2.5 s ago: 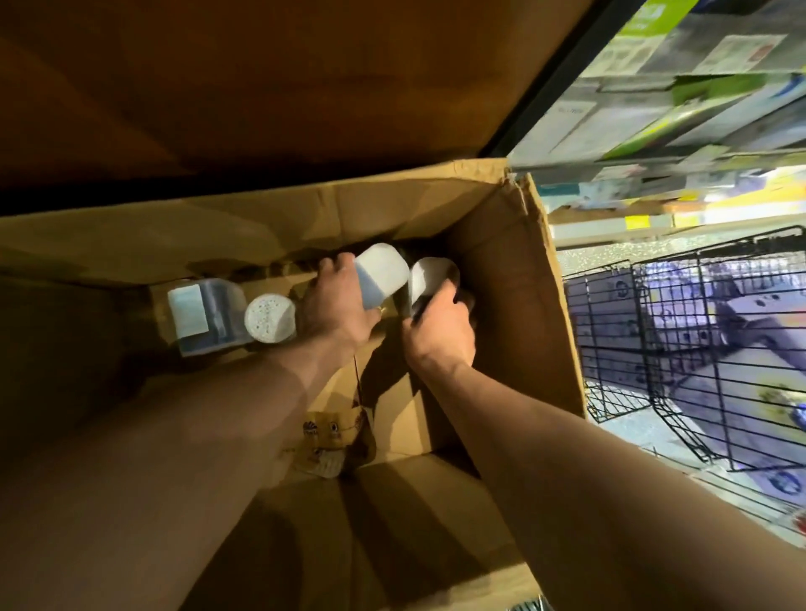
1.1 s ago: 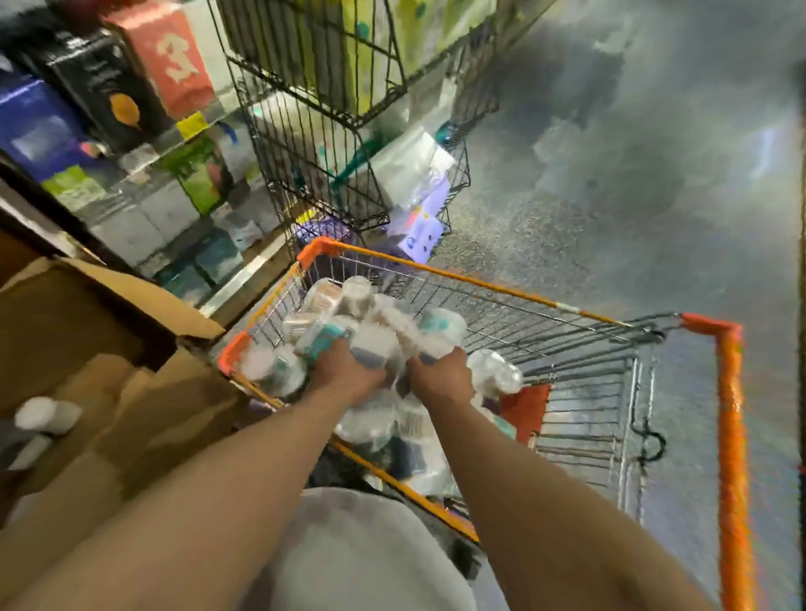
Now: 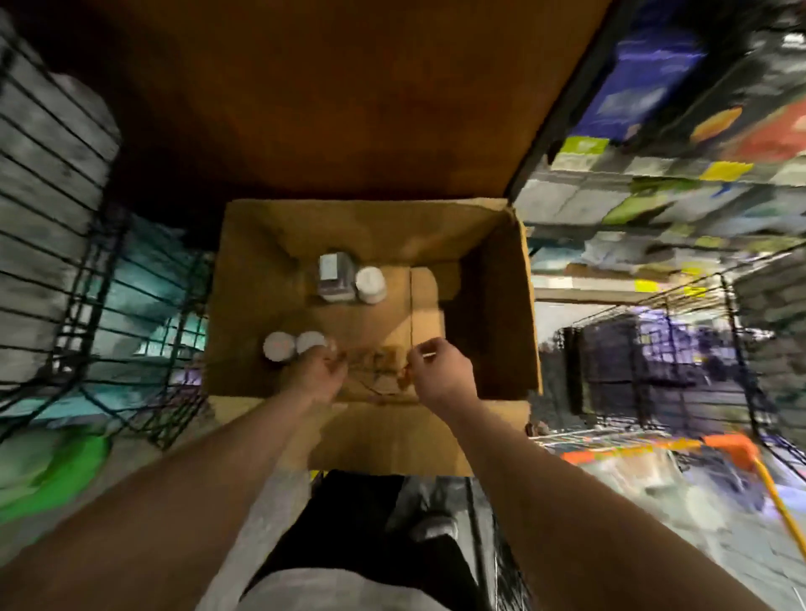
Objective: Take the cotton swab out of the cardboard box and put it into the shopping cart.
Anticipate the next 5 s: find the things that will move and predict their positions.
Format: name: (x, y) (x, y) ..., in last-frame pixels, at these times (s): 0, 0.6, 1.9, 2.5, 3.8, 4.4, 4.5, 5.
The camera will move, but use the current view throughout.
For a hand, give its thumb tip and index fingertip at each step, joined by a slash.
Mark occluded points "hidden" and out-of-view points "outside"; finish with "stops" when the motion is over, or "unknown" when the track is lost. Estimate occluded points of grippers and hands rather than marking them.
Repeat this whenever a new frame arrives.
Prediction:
small round white swab jar: (278, 346) (282, 337) (514, 380) outside hidden hidden hidden hidden
small round white swab jar: (311, 344) (300, 340) (592, 429) outside hidden hidden hidden hidden
square box of black and white swabs: (335, 276) (335, 276) (335, 276) (335, 276) (295, 290) (309, 289) (315, 289) (358, 300)
small round white swab jar: (370, 285) (370, 285) (370, 285) (370, 285) (370, 285) (379, 295) (384, 297) (432, 312)
left hand: (345, 362)/(340, 367) (286, 350)/(277, 323) (531, 406)/(482, 342) outside/(649, 565) (323, 292)/(289, 273) (330, 283)/(289, 271) (337, 283)/(295, 268) (378, 293)/(336, 271)
right hand: (411, 349)/(411, 352) (319, 359)/(301, 319) (577, 399)/(612, 403) outside (358, 294)/(366, 261) (370, 297)/(369, 268) (375, 298)/(375, 269) (409, 300)/(432, 280)

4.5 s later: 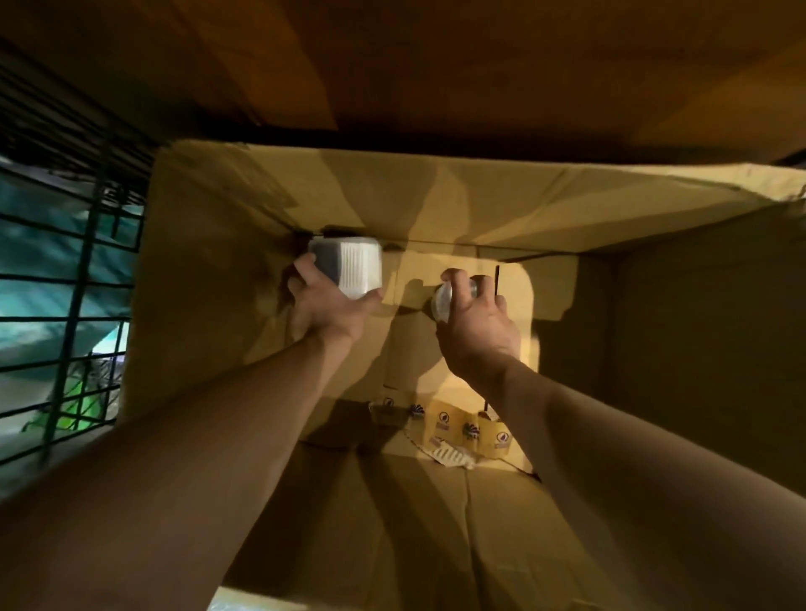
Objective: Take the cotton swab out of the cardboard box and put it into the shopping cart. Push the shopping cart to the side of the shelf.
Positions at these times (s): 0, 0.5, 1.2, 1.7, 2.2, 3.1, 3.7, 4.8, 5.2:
square box of black and white swabs: (345, 266) (410, 299) (790, 579) outside stops
small round white swab jar: (452, 300) (564, 374) outside outside outside outside stops
left hand: (384, 292)/(313, 258) (476, 369)/(389, 304) unknown
right hand: (447, 324)/(452, 271) (541, 389)/(588, 341) unknown

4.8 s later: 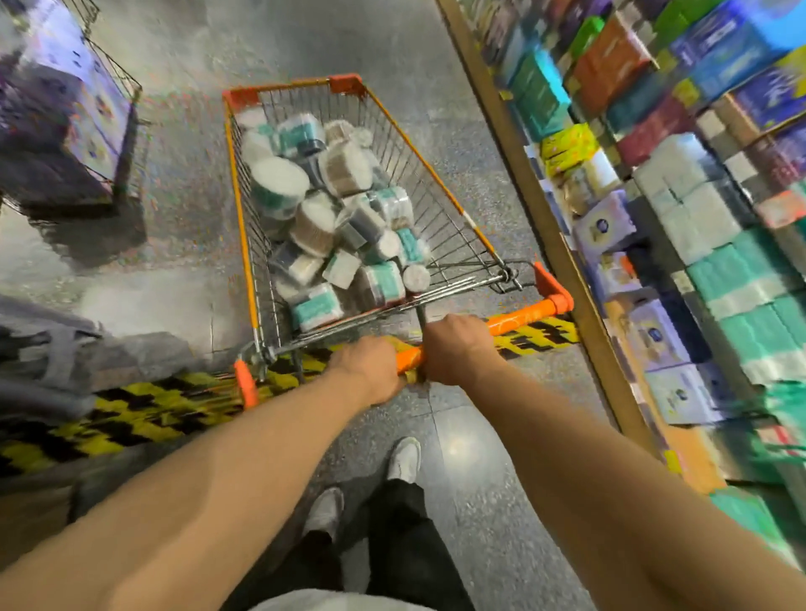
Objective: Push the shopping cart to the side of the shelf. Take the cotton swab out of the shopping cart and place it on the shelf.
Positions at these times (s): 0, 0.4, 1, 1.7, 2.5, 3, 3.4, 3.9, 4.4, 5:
orange-trimmed wire shopping cart: (353, 227) (430, 289) (575, 427) outside outside outside outside outside stops
large round swab tub with teal label: (278, 188) (278, 188) (278, 188) (278, 188) (278, 188) (278, 188) (278, 188) (278, 188) (278, 188) outside
left hand: (403, 379)/(384, 363) (416, 484)/(403, 468) outside outside outside outside outside outside outside outside
right hand: (428, 355)/(434, 342) (440, 480)/(463, 462) outside outside outside outside outside outside outside outside

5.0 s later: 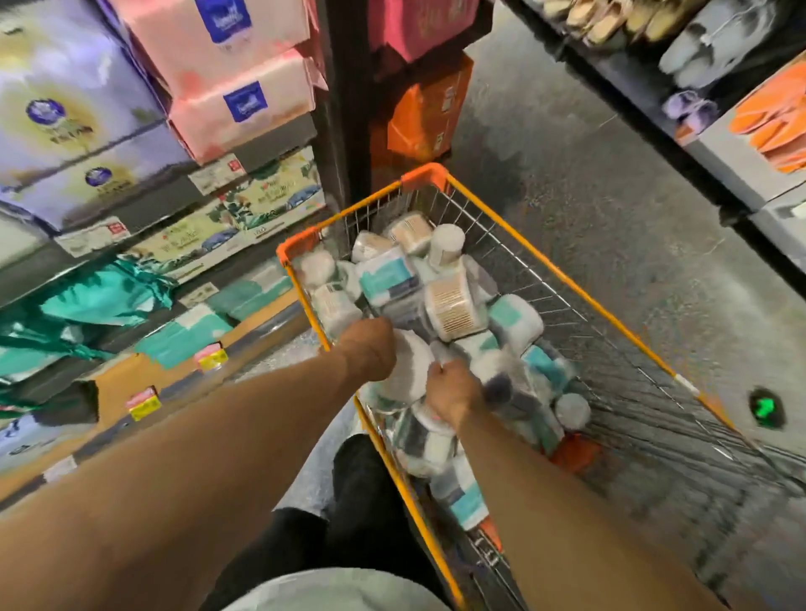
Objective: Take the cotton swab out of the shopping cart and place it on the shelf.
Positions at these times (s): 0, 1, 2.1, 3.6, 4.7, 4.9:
large round swab tub with teal label: (398, 369) (398, 270) outside outside outside outside
large round tub of wooden swabs: (455, 306) (447, 308) outside outside outside outside
left hand: (384, 344)/(382, 332) (380, 222)/(365, 244) outside outside outside outside
right hand: (436, 364)/(439, 380) (458, 276)/(484, 293) outside outside outside outside

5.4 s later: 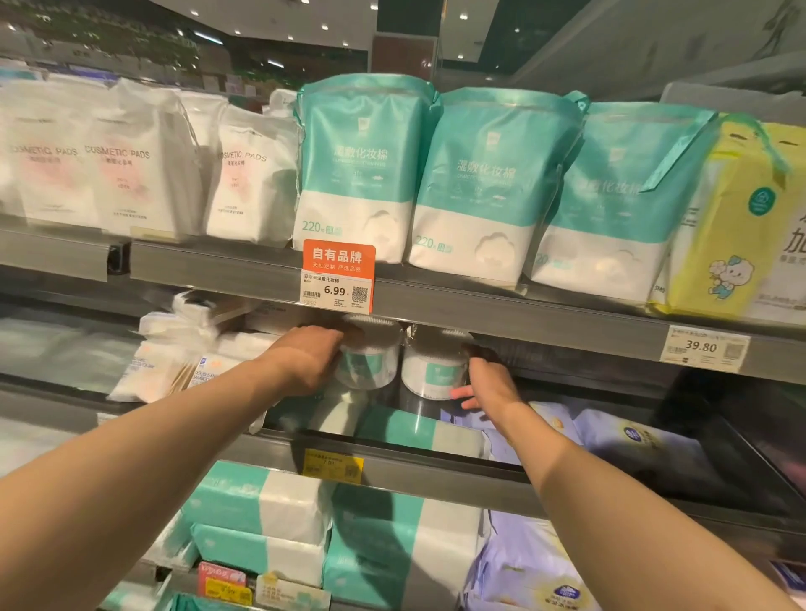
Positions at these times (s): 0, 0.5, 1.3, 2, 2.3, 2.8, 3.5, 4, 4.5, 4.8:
large round swab tub with teal label: (366, 353) (359, 344) (353, 341) stops
large round tub of wooden swabs: (436, 363) (417, 352) stops
square swab box with teal label: hidden hidden hidden outside outside outside outside outside outside (583, 477)
round white swab tub with teal label: hidden hidden hidden outside outside outside outside outside outside (745, 523)
left hand: (341, 357)/(351, 345) (343, 354)/(352, 337) (535, 429)/(534, 432) outside outside outside outside outside (697, 547)/(640, 551) (583, 436)/(563, 462)
right hand: (473, 360)/(462, 376) (440, 336)/(441, 353) (605, 482)/(591, 495) outside outside outside outside outside outside (712, 491)/outside

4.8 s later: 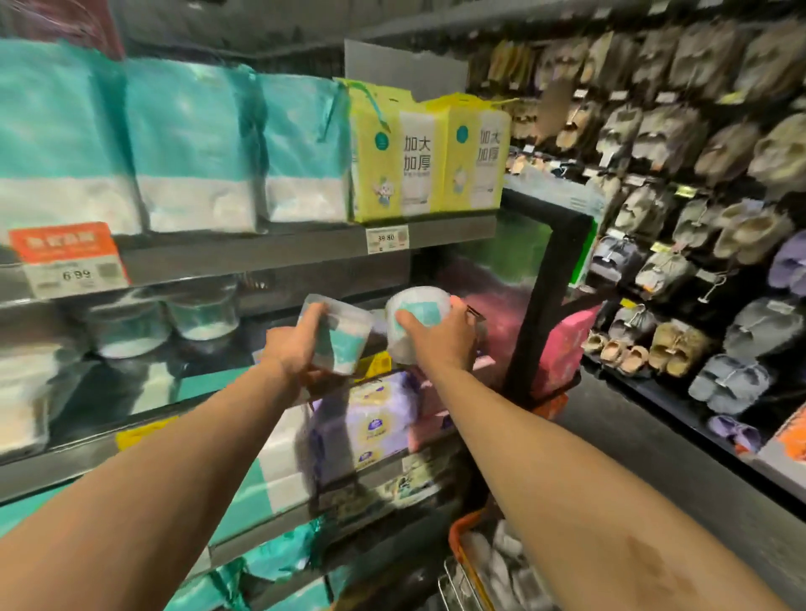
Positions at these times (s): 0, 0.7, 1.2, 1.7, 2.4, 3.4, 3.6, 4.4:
square swab box with teal label: (335, 335) (230, 336) (221, 338) (221, 339) (252, 326) (406, 267) stops
round white swab tub with teal label: (419, 322) (297, 313) (281, 310) (282, 312) (266, 298) stops
left hand: (331, 312)/(329, 336) (203, 312)/(212, 341) (188, 312)/(202, 342) (189, 312)/(203, 341) (225, 311)/(221, 340) (380, 286)/(387, 288) (381, 286)/(387, 288) (436, 288)/(433, 300)
right hand: (398, 312)/(447, 299) (284, 317)/(307, 296) (272, 324)/(288, 300) (297, 308)/(285, 300) (303, 294)/(306, 304) (411, 293)/(402, 295) (416, 294)/(409, 287) (473, 296)/(463, 316)

